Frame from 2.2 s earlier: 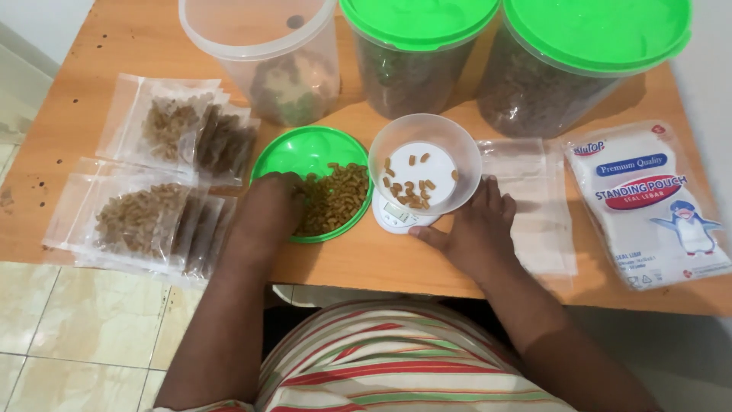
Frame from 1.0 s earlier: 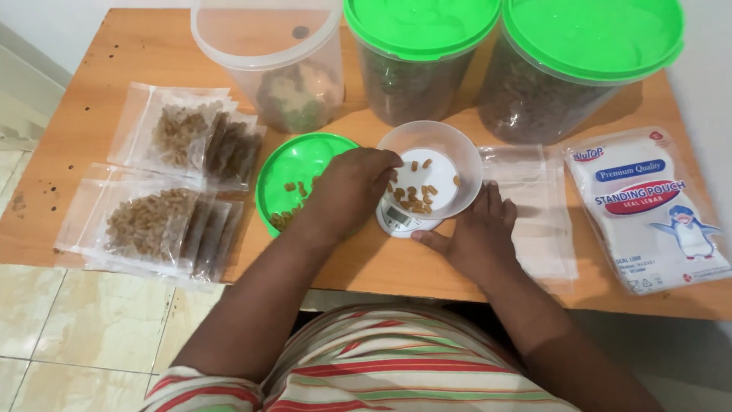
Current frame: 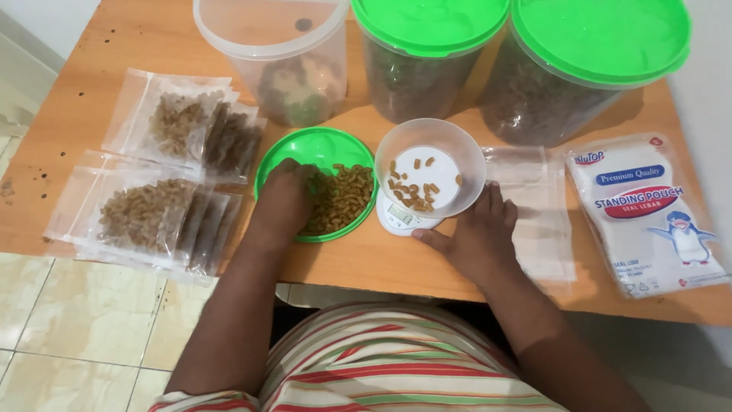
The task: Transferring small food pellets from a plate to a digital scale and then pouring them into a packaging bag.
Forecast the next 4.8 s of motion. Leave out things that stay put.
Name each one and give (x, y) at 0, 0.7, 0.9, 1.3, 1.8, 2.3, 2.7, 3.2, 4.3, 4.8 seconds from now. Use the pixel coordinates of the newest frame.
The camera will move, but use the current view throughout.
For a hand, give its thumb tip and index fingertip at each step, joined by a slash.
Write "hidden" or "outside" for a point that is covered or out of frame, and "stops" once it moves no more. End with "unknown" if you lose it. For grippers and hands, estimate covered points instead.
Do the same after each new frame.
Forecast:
left hand: (309, 184)/(315, 175) (352, 157)/(364, 149) (396, 163)/(407, 157) (324, 162)/(330, 156) (306, 181)/(314, 169) (356, 176)/(361, 165) (350, 173)/(353, 171) (343, 168)/(344, 166) (335, 177)/(339, 164) (338, 190)/(349, 180)

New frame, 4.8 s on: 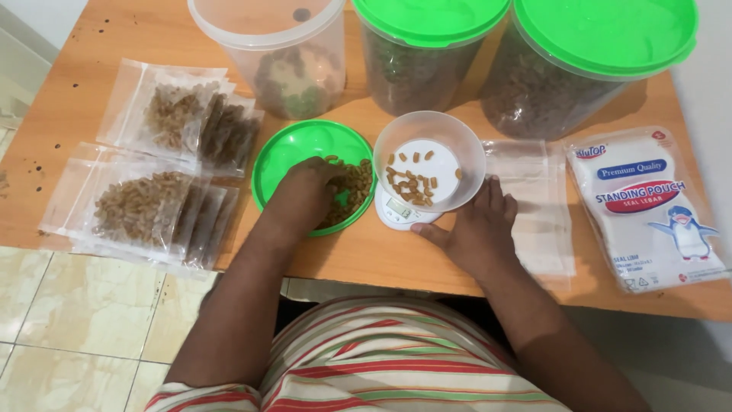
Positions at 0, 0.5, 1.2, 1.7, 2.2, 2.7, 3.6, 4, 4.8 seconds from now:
left hand: (337, 184)/(348, 173) (342, 158)/(350, 154) (337, 172)/(345, 166) (304, 195)/(302, 180) (307, 188)/(313, 184) (320, 171)/(321, 167) (333, 172)/(336, 165) (294, 191)/(298, 185) (299, 187)/(307, 184)

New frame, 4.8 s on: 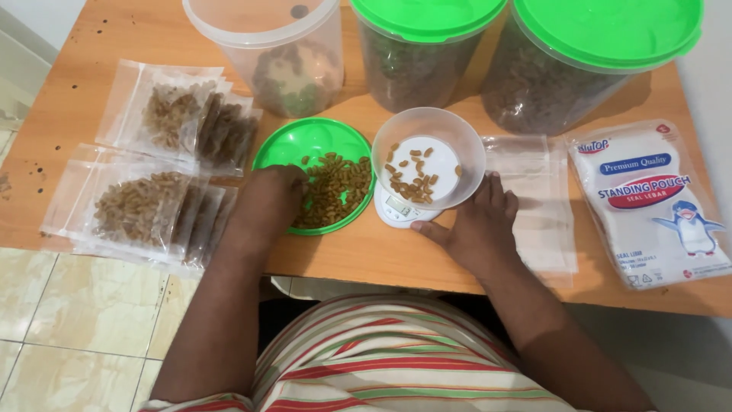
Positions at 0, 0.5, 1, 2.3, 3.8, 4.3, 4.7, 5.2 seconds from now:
left hand: (298, 185)/(306, 182) (361, 162)/(363, 154) (338, 163)/(345, 169) (324, 182)/(324, 165) (343, 205)/(351, 189) (333, 186)/(342, 184) (390, 167)/(403, 162) (341, 169)/(347, 162)

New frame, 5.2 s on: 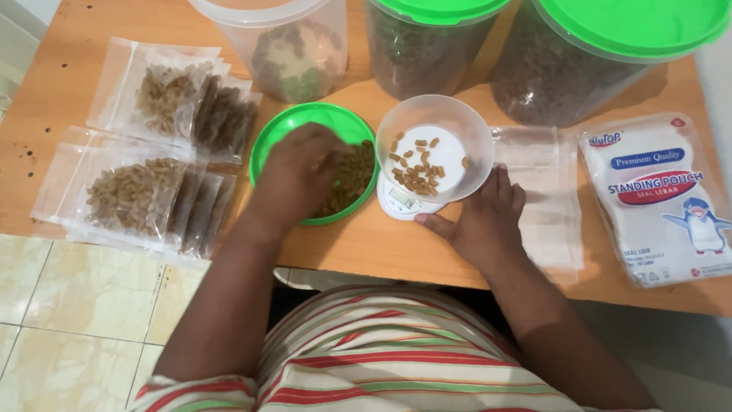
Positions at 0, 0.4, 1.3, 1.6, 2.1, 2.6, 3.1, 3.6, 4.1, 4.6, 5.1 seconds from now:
brown food pellet: hidden hidden (315, 182) (313, 176) (375, 146) hidden hidden hidden hidden hidden hidden
left hand: (343, 158)/(349, 151) (302, 188)/(302, 168) (313, 186)/(316, 180) (303, 174)/(313, 169) (373, 149)/(382, 139) (348, 149)/(357, 145) (304, 152)/(313, 145) (332, 142)/(337, 133) (329, 157)/(334, 160) (384, 150)/(384, 143) (323, 130)/(342, 121)

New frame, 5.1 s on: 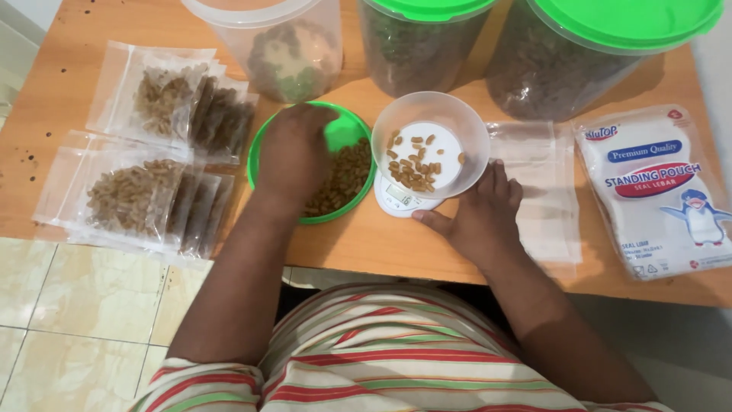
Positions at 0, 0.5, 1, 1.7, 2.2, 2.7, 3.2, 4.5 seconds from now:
left hand: (319, 129)/(339, 120) (300, 154)/(313, 146) (323, 166)/(326, 159) (366, 144)/(371, 135) (344, 146)/(346, 139) (308, 177)/(305, 163) (318, 177)/(324, 167) (316, 171)/(324, 165)

